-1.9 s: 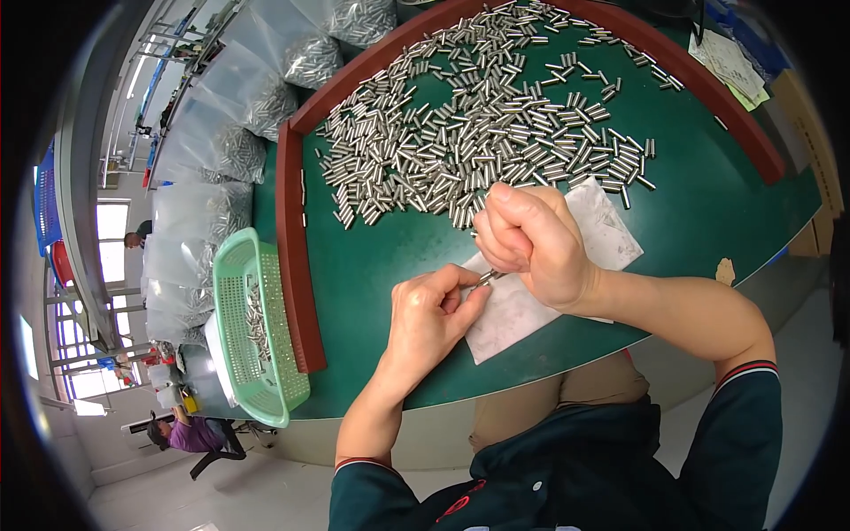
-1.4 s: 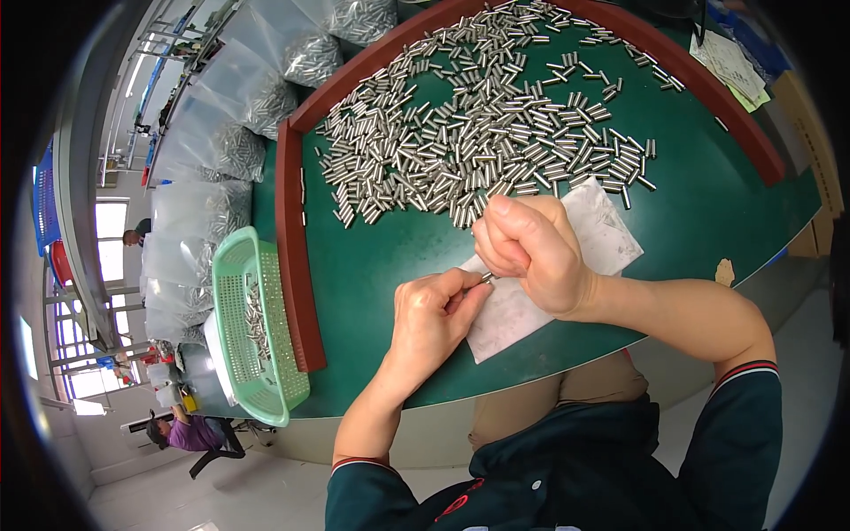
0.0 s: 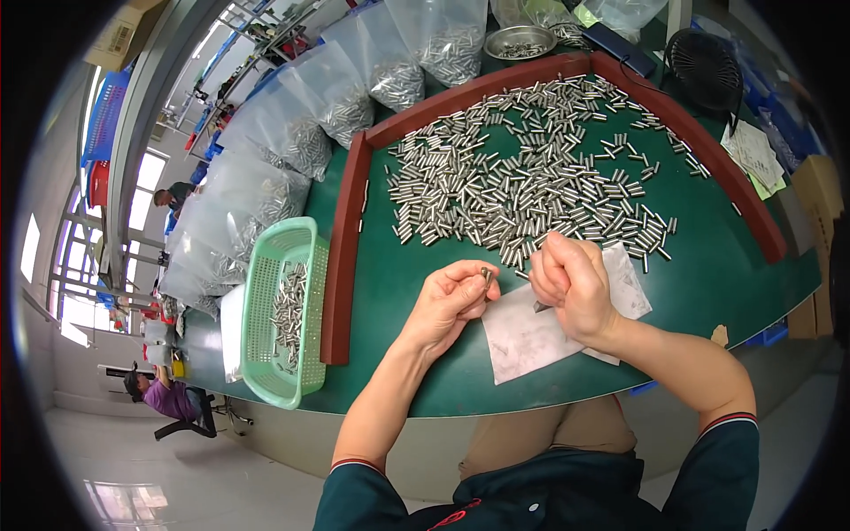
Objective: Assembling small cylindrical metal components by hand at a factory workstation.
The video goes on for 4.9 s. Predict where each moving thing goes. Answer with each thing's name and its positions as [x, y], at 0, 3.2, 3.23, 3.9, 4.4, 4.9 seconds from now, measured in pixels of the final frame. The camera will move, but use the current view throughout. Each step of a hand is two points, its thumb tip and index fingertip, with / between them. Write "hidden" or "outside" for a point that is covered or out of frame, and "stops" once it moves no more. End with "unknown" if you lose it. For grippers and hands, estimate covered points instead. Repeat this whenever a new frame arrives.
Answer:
small steel cylinder: hidden hidden hidden [505, 289] [520, 307] [521, 307]
left hand: [477, 276]/[487, 273] [445, 242]/[447, 253] [453, 243]/[451, 246] [489, 294]/[484, 290] [510, 316]/[504, 308] [510, 316]/[503, 313]

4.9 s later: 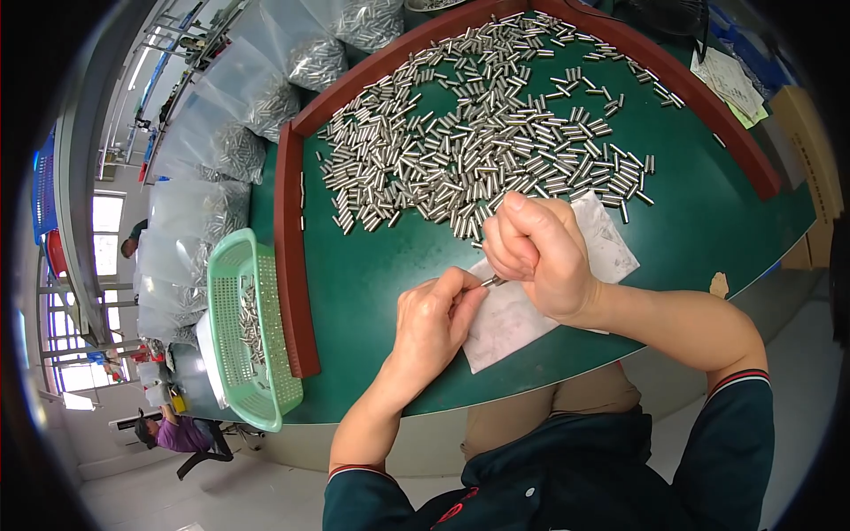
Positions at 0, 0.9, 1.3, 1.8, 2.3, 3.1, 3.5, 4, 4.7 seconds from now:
small metal scraping blade: [501, 279] [495, 283] [492, 282] [495, 279] [494, 280] [490, 284] stops
small steel cylinder: [487, 283] [428, 257] [428, 253] [427, 249] [426, 246] [481, 287] [481, 287] [481, 288] [438, 264]
left hand: [476, 294]/[467, 293] [416, 256]/[426, 254] [363, 228]/[386, 250] [413, 234]/[410, 240] [414, 246]/[426, 247] [472, 296]/[460, 296] [473, 297]/[459, 297] [471, 297]/[460, 297] [432, 268]/[435, 280]

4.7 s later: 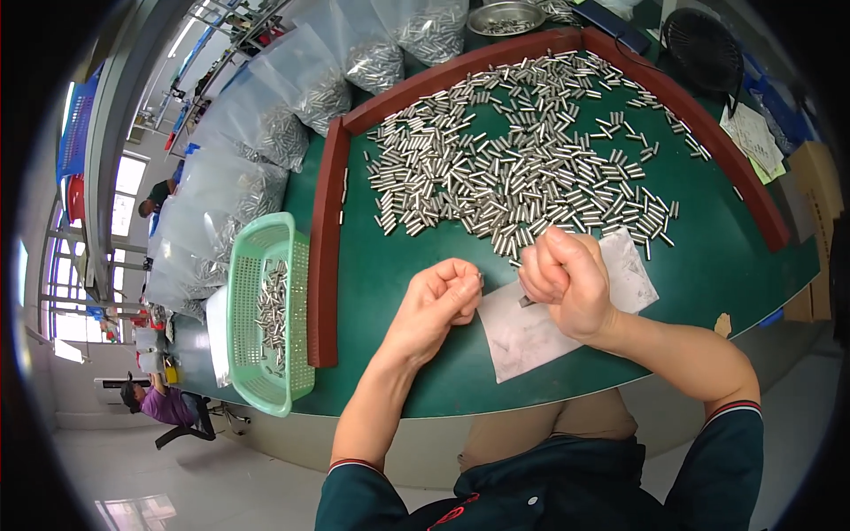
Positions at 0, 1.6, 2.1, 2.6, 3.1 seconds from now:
left hand: [472, 279]/[473, 290] [408, 230]/[409, 223] [426, 247]/[416, 235] [442, 250]/[432, 241] [438, 246]/[433, 234]
right hand: [549, 229]/[565, 286] [555, 217]/[571, 273] [553, 215]/[569, 271] stops

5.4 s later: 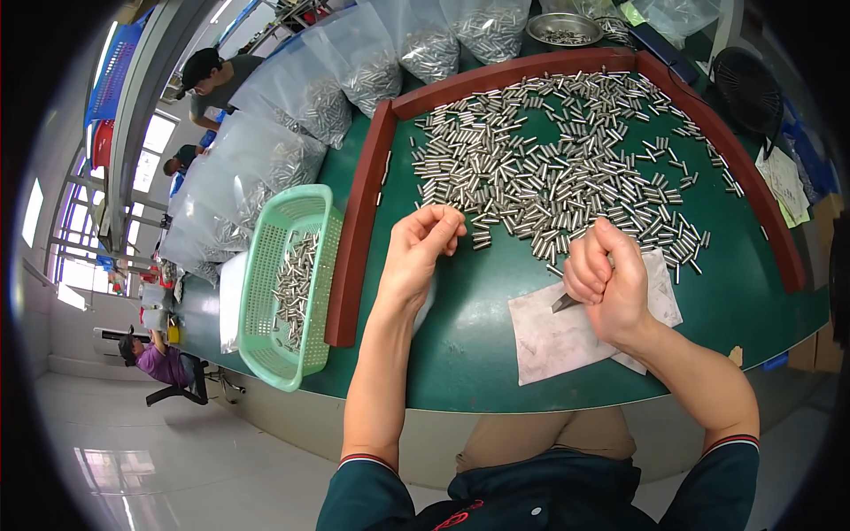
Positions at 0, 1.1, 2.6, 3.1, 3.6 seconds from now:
left hand: [454, 218]/[458, 225] [464, 226]/[470, 223] [450, 259]/[447, 248] [473, 239]/[474, 225] [476, 240]/[475, 226]

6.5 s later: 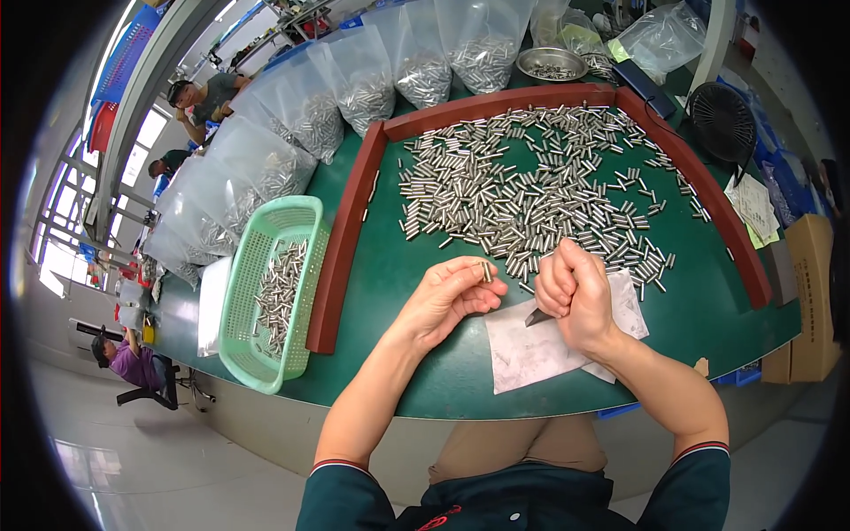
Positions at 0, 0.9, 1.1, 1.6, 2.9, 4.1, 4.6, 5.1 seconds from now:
small bunch of steel cylinders: [486, 272] [506, 326] [508, 327] [506, 326] [506, 327] [511, 333] stops
left hand: [478, 267]/[489, 272] [509, 334]/[503, 327] [511, 333]/[503, 326] [508, 333]/[500, 326] [507, 333]/[501, 326] [505, 346]/[497, 339] stops
right hand: [565, 240]/[571, 289] [573, 246]/[577, 300] [566, 255]/[574, 308] [566, 253]/[572, 305] [551, 265]/[558, 315] [555, 270]/[568, 322] [551, 279]/[561, 328] [559, 275]/[566, 325]

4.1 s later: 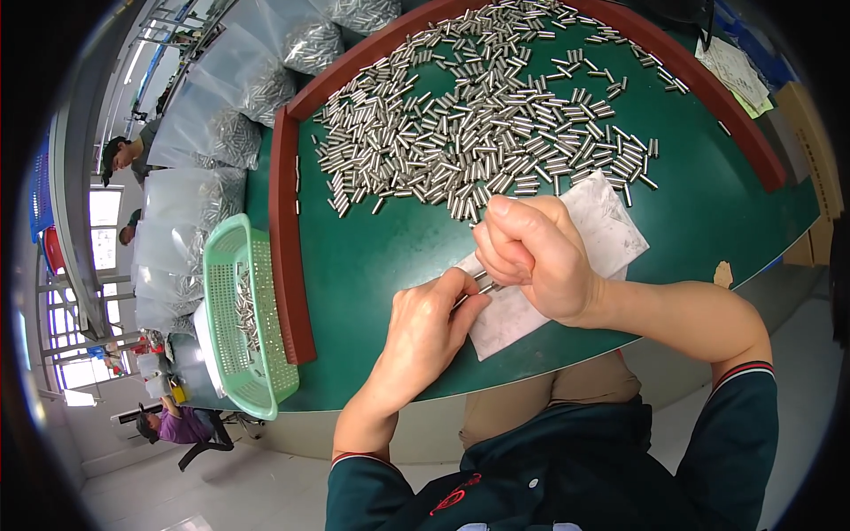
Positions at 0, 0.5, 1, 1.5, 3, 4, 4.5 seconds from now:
left hand: [478, 300]/[465, 295] [478, 299]/[468, 293] [479, 301]/[468, 293] [494, 314]/[478, 308] [480, 306]/[468, 308] stops
right hand: [493, 201]/[533, 263] [491, 213]/[526, 272] [496, 207]/[529, 268] [514, 187]/[546, 258] [495, 215]/[531, 278] stops

